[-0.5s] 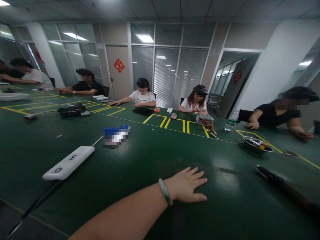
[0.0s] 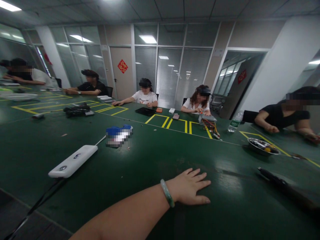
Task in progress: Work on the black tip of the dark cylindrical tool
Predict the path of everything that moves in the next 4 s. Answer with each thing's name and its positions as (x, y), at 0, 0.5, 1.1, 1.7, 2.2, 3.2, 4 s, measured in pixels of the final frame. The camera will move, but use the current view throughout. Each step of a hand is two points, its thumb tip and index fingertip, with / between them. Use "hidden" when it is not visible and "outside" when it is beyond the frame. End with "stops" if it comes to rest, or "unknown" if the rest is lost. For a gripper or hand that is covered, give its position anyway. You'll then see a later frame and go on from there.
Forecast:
dark cylindrical electric screwdriver: (291, 192) (228, 181) (173, 172) (175, 173) (180, 173) (182, 175) (178, 175)
left hand: (212, 203)/(213, 182) (217, 197)/(219, 172) (204, 186)/(203, 172) (206, 187)/(203, 178) (205, 183)/(206, 179) (206, 185)/(204, 183) (205, 185)/(204, 181)

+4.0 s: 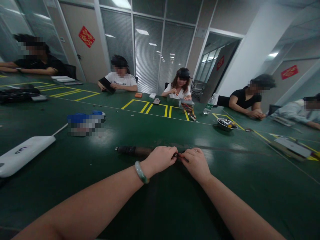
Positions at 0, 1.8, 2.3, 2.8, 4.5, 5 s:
dark cylindrical electric screwdriver: (146, 153) (267, 171) (267, 171) (267, 171) (215, 156) (144, 146)
left hand: (176, 159)/(175, 155) (177, 169)/(179, 152) unknown

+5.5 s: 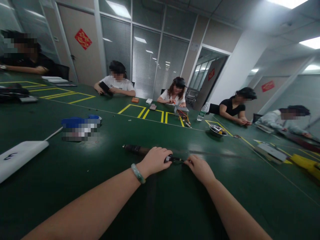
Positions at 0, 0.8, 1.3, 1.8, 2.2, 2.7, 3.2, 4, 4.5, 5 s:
dark cylindrical electric screwdriver: (148, 153) (152, 153) (154, 153) (154, 154) (153, 154) (152, 154) (151, 153) (147, 152) (144, 151) (175, 149)
left hand: (172, 163)/(172, 155) (173, 162)/(173, 161) (174, 163)/(173, 161) (174, 163)/(174, 161) (175, 163)/(174, 162) (175, 162)/(174, 161) (173, 163)/(174, 160) (171, 164)/(173, 159) (173, 157)/(177, 150) (174, 164)/(178, 160)
right hand: (186, 162)/(187, 163) (196, 167)/(198, 168) (186, 161)/(184, 161) (182, 161)/(181, 162) (180, 163)/(179, 163) (180, 162)/(179, 162) (178, 160)/(176, 160) (177, 161)/(176, 160) (164, 167)/(161, 155) (189, 158)/(187, 150)

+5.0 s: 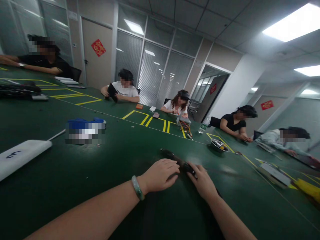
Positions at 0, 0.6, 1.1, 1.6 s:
dark cylindrical electric screwdriver: (178, 162) (244, 185) (249, 191) (249, 191)
left hand: (177, 178)/(181, 174) (175, 185)/(177, 170) (176, 184)/(184, 172) unknown
right hand: (191, 173)/(190, 163) (253, 198)/(261, 194) (157, 177)/(156, 159) (145, 188)/(145, 167)

